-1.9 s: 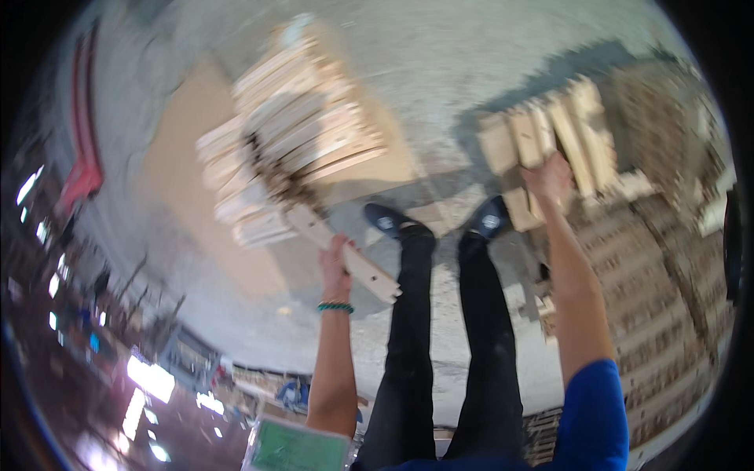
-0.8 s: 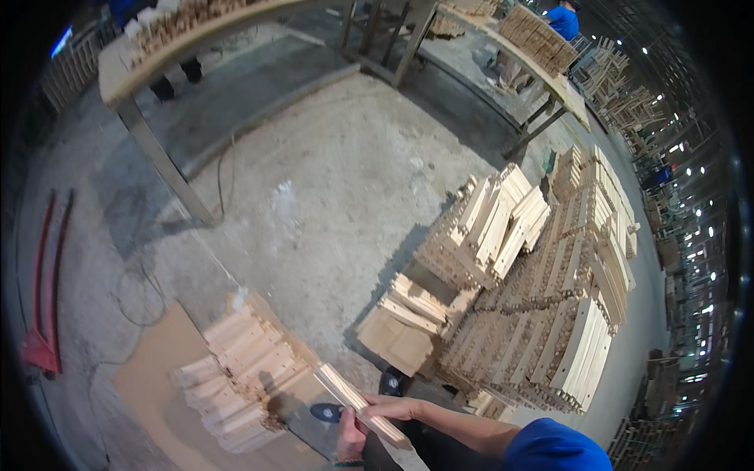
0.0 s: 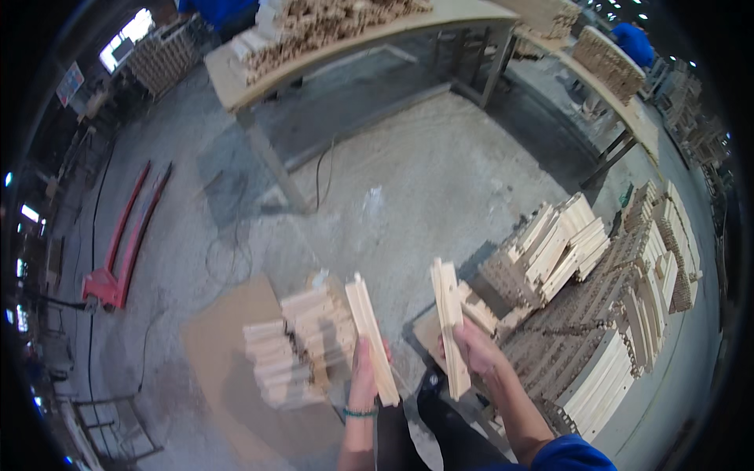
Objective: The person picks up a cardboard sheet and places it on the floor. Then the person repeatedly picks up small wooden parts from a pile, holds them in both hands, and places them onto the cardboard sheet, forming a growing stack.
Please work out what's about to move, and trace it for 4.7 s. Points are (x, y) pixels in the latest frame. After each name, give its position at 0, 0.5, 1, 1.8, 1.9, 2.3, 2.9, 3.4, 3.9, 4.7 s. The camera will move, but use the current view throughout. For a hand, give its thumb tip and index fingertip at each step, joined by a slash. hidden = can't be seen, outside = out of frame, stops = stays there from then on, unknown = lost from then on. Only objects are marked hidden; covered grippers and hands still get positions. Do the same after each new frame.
pale wooden slat with holes and pegs: (371, 339) (359, 333) (348, 347) (294, 381) (296, 385) hidden hidden hidden hidden hidden
pale wooden slat with holes and pegs: (450, 327) (409, 322) (349, 336) (292, 368) (296, 372) hidden hidden hidden hidden hidden
bundle of pale wooden slats: (478, 310) (478, 310) (478, 310) (478, 310) (478, 310) (476, 313) (434, 348) (377, 361) (352, 335) (380, 352)
left hand: (359, 337)/(378, 324) (338, 327)/(373, 314) (348, 344)/(341, 335) (281, 379)/(294, 387) (283, 376)/(288, 386) (320, 380)/(317, 384) (432, 345)/(429, 346) (377, 373)/(373, 363) (352, 337)/(339, 324) (333, 382)/(347, 356)
right hand: (454, 325)/(442, 319) (428, 314)/(409, 318) (366, 347)/(367, 328) (445, 384)/(447, 376) (457, 379)/(463, 367) (475, 316)/(495, 296) (432, 349)/(434, 345) (396, 369)/(388, 358) (372, 357)/(364, 338) (414, 377)/(403, 352)

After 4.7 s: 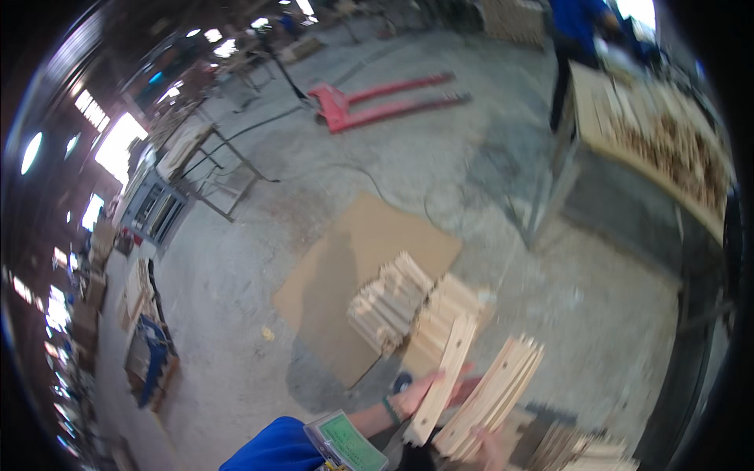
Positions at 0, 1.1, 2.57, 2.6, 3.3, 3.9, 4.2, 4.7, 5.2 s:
bundle of pale wooden slats: (477, 389) (451, 388) (483, 432) (495, 437) (510, 440) (506, 440) (514, 444) (528, 448) (527, 426)
left hand: (455, 374)/(478, 370) (413, 404)/(452, 391) (444, 426)/(488, 415) (448, 434)/(500, 419) (491, 444)/(529, 417) (497, 469)/(521, 439) outside/(522, 444) (510, 452)/(518, 448) (515, 433)/(519, 427)
right hand: (477, 429)/(490, 408) outside/(532, 446) outside/(524, 465) outside/(529, 466) outside/(548, 460) outside/(541, 453) outside/(548, 456) outside/(553, 454) (535, 469)/(533, 435)

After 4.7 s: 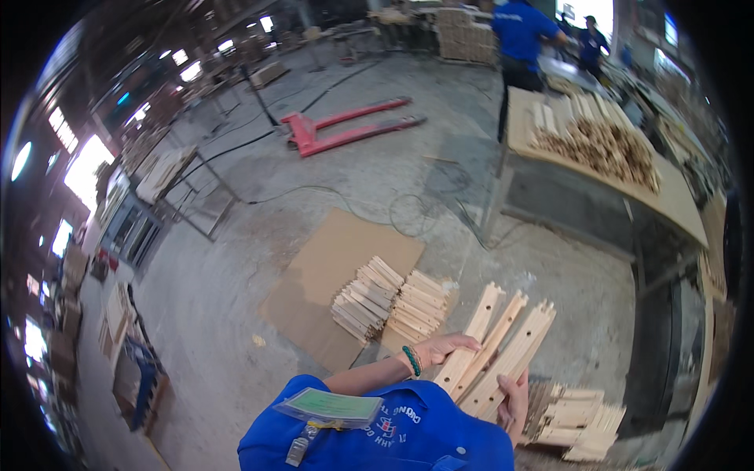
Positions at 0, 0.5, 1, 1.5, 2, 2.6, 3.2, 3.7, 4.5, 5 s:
bundle of pale wooden slats: (495, 353) (489, 343) (484, 343) (487, 329) (474, 332) (483, 326) (480, 330) (481, 330) (474, 340) (480, 351)
left hand: (479, 344)/(485, 348) (478, 333)/(482, 336) (472, 334)/(484, 340) (455, 307)/(477, 313) (435, 309)/(459, 316) (459, 308)/(477, 311) unknown
right hand: (503, 378)/(515, 353) (506, 367)/(497, 350) (492, 365)/(494, 344) (494, 340)/(510, 320) (504, 345)/(504, 335) (509, 348)/(508, 330) (507, 346)/(505, 332) (509, 344)/(505, 332) (481, 348)/(499, 333) (476, 356)/(494, 340)

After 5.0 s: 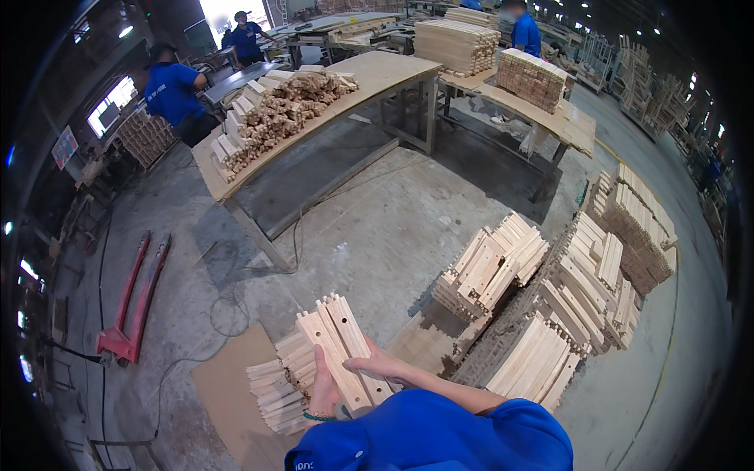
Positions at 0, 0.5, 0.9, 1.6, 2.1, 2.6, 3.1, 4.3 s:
bundle of pale wooden slats: (346, 354) (351, 350) (359, 328) (343, 372) (295, 405) (259, 378) (260, 364) (256, 365)
left hand: (312, 348)/(341, 338) (324, 344)/(341, 337) (345, 331)/(348, 322) (317, 370)/(337, 360) (275, 405)/(288, 400) (248, 384)/(260, 383) (285, 392)/(292, 393) (327, 425)/(328, 425)
right hand: (345, 363)/(347, 335) (353, 360)/(352, 329) (371, 343)/(367, 315) (333, 364)/(339, 353) (309, 399)/(302, 388) (267, 377)/(261, 374) (279, 380)/(276, 375) (281, 359)/(271, 357)

